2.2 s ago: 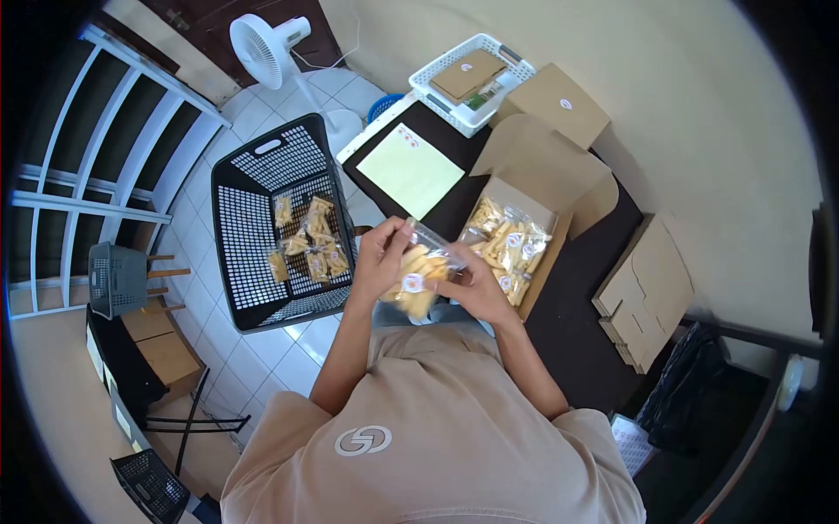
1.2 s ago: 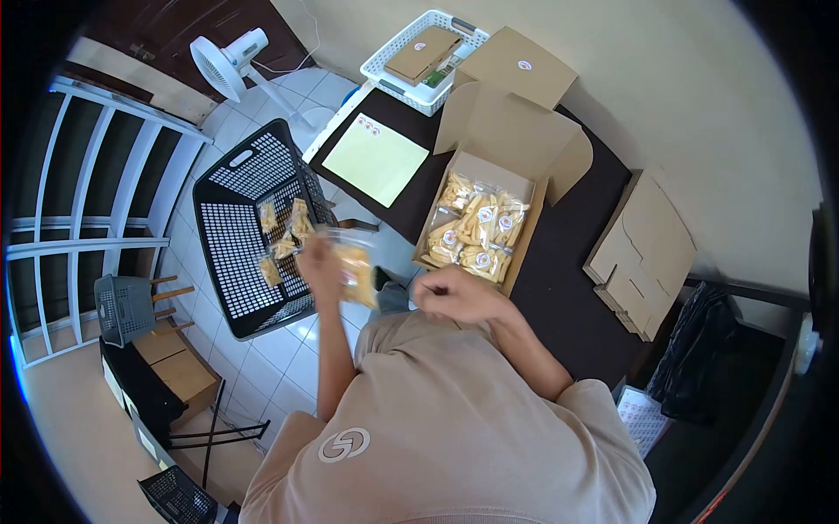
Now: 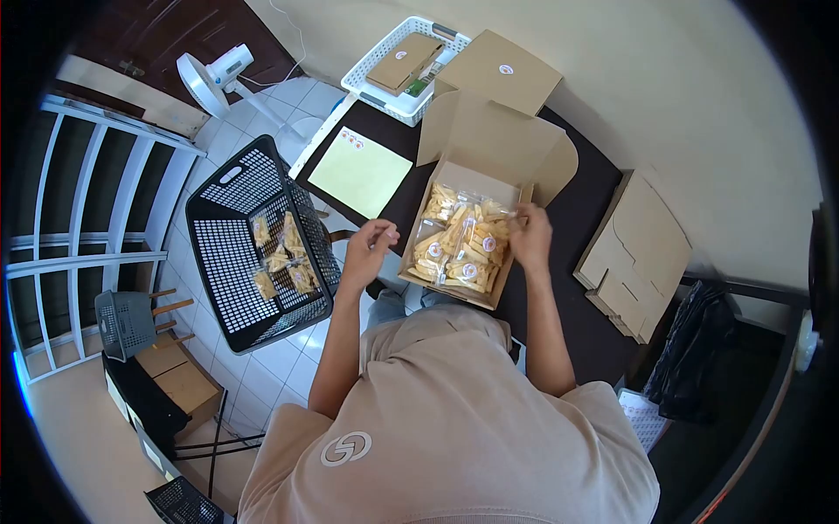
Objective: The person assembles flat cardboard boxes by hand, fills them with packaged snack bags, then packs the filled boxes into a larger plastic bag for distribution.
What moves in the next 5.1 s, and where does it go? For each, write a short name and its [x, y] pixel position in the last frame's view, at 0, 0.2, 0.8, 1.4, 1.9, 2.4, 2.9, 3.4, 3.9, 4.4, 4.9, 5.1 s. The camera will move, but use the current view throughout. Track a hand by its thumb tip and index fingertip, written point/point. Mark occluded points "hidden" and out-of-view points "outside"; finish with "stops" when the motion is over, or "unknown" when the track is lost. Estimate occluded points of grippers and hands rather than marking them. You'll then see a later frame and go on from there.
clear bag of yellow snack sticks: [482, 236] [488, 241] [488, 241] [488, 241] [488, 241] [488, 241] [473, 242] [430, 249] [432, 247] stops
brown cardboard box with hinged lid: [468, 225] [471, 222] [470, 228] [472, 229] [466, 239] [463, 244] [460, 242] [457, 234] [464, 236] stops
left hand: [392, 232]/[393, 229] [421, 189]/[416, 178] [442, 184]/[450, 187] [455, 193]/[449, 194] [408, 184]/[374, 174] [421, 205]/[432, 174] [419, 204]/[417, 175] [426, 188]/[417, 169] [428, 190]/[419, 172] [430, 191]/[420, 170] [428, 187]/[422, 176] [430, 178]/[424, 172]
right hand: [511, 219]/[519, 206] [528, 203]/[535, 194] [522, 207]/[521, 204] [546, 185]/[549, 183] [525, 243]/[533, 226] [505, 277]/[514, 272] [481, 235]/[470, 213] [451, 240]/[455, 241] [482, 226]/[490, 214] [487, 244]/[495, 217] [446, 269]/[452, 240] [504, 291]/[507, 285]

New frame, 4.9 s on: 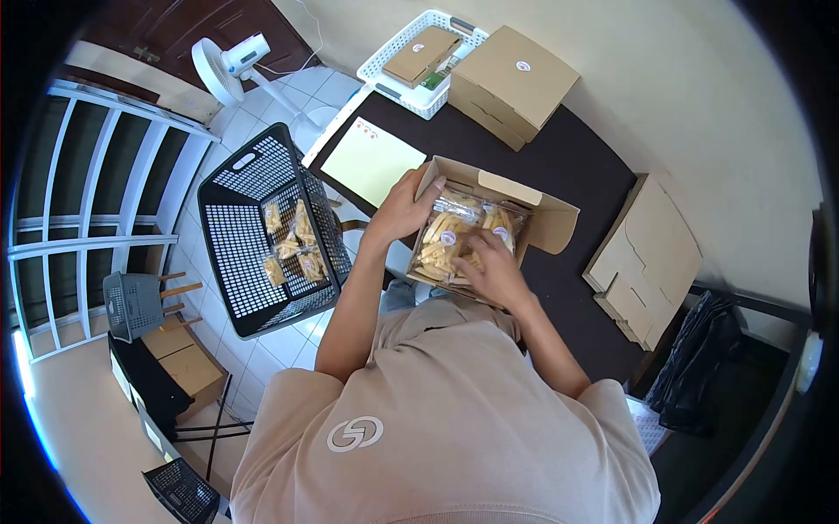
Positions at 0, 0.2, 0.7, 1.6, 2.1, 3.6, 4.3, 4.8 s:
left hand: [440, 181]/[435, 169] [443, 172]/[437, 166] [445, 196]/[437, 180] [428, 201]/[430, 174] [446, 183]/[433, 165] [431, 283]/[427, 234] stops
right hand: [455, 264]/[462, 235] [512, 289]/[516, 284] [572, 233]/[583, 205] [557, 204]/[560, 195] [557, 185]/[555, 179] [470, 294]/[472, 264] stops

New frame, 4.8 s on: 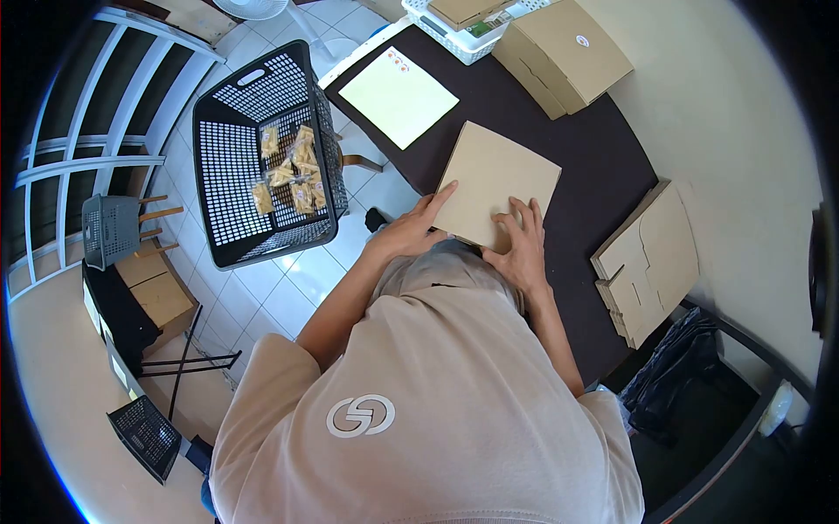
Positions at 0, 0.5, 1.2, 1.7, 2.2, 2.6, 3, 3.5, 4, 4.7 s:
pale green sticker sheet: [399, 97] [399, 97] [399, 97] [411, 104] [392, 76] [429, 54] [449, 112] [425, 137] [416, 92] [419, 102]
round white logo sticker: [405, 68] [405, 68] [405, 68] [405, 68] [405, 68] [421, 30] [470, 55] [479, 94] [536, 170] [495, 190]
left hand: [445, 237]/[454, 183] [451, 231]/[454, 191] [402, 108]/[394, 96] [400, 77]/[379, 57] [365, 40]/[366, 38] [395, 30]/[382, 28] [452, 39]/[438, 12] [460, 65]/[469, 37] [394, 45]/[390, 29] [474, 188]/[482, 172]
right hand: [489, 254]/[497, 220] [480, 241]/[492, 213] [477, 153]/[490, 131] [476, 149]/[493, 130] [479, 152]/[496, 133] [490, 89]/[495, 84] [491, 44]/[485, 15] [506, 98]/[511, 88] [552, 168]/[550, 161] [507, 186]/[505, 163]

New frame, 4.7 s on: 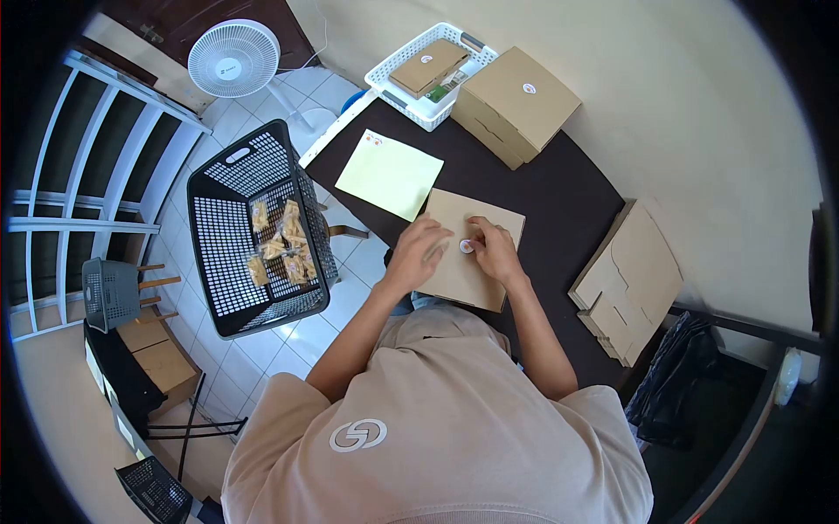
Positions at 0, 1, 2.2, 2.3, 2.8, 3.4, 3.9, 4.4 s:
brown cardboard box with hinged lid: [467, 249] [467, 249] [467, 249] [467, 249] [467, 249] [474, 266] [537, 106] [537, 82]
round white logo sticker: [467, 246] [463, 243] [466, 244] [466, 244] [466, 244] [477, 261] [541, 87] [538, 67]
left hand: [444, 250]/[449, 234] [454, 269]/[459, 252] [348, 280]/[357, 272] [333, 309]/[341, 303] [372, 314]/[380, 305] [410, 276]/[395, 262] [462, 75]/[453, 76] [495, 64]/[463, 57]
right hand: [475, 242]/[470, 221] [468, 239]/[477, 219] [489, 281]/[496, 275] [494, 320]/[500, 316] [486, 383]/[485, 381] [543, 385]/[542, 383] [556, 383]/[554, 382] [544, 389]/[542, 387]

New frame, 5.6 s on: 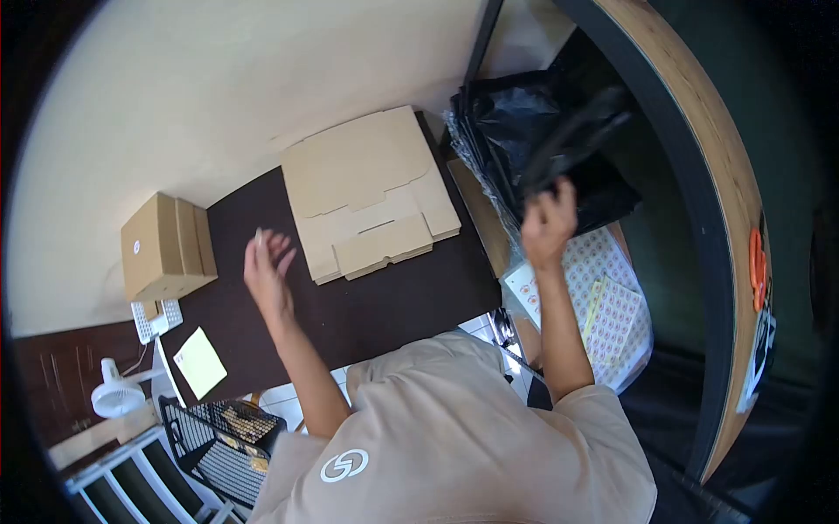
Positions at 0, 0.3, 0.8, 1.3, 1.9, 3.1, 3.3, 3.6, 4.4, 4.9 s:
large black plastic bag: [557, 147] [411, 232] [406, 248] [377, 262] [418, 256] [221, 201] [251, 241] [321, 297] [359, 319] [341, 309]
left hand: [259, 237]/[269, 232] [299, 206]/[360, 207] [369, 254]/[367, 254] [255, 270]/[252, 286] [394, 291]/[390, 255] [117, 416]/[89, 407] [220, 393]/[203, 380] [262, 398]/[257, 389] [239, 396]/[245, 390] [248, 401]/[241, 396]
right hand: [530, 198]/[531, 192] [416, 312]/[403, 311] [409, 321]/[410, 310] [486, 230]/[487, 230] [465, 194]/[443, 170] [423, 84]/[419, 44] [396, 224]/[377, 210] [435, 259]/[429, 245] [476, 234]/[447, 212] [470, 193]/[452, 186]

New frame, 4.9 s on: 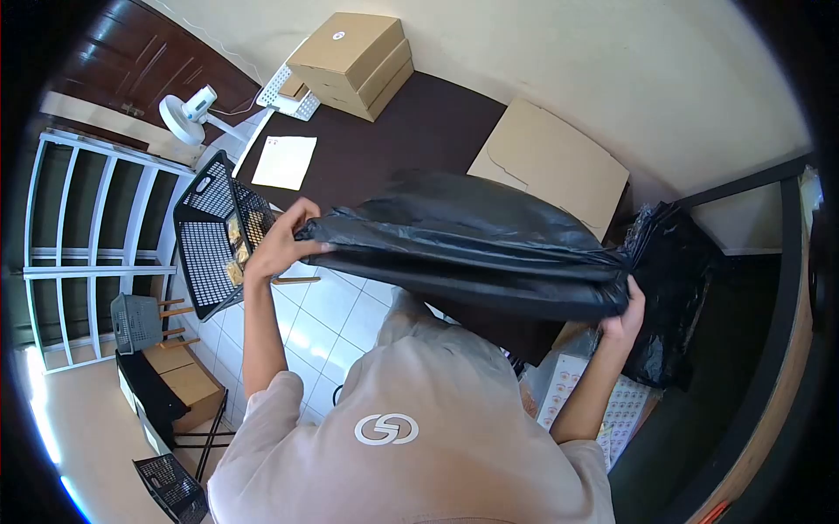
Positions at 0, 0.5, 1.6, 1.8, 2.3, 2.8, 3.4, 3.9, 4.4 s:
brown cardboard box with hinged lid: [345, 48] [345, 48] [345, 48] [345, 48] [345, 48] [345, 48] [345, 48] [347, 48] [407, 108]
round white logo sticker: [338, 35] [338, 35] [338, 35] [338, 35] [338, 35] [338, 35] [338, 35] [339, 36] [413, 93]
large black plastic bag: [465, 249] [458, 252] [285, 149] [290, 150] [325, 167] [333, 169] [296, 145] [287, 145] [287, 145]
left hand: [315, 228]/[314, 219] [305, 238]/[319, 239] [268, 186]/[260, 149] [261, 165]/[258, 143] [317, 203]/[336, 169] [321, 205]/[340, 172] [300, 90]/[291, 79] [297, 42]/[312, 45] [269, 94]/[281, 94]
right hand: [622, 279]/[616, 261] [626, 265]/[615, 253] [370, 124]/[373, 114] [349, 170]/[352, 167] [395, 187]/[417, 171] [404, 215]/[423, 179] [358, 184]/[382, 169] [357, 62]/[376, 68] [388, 102]/[417, 99]

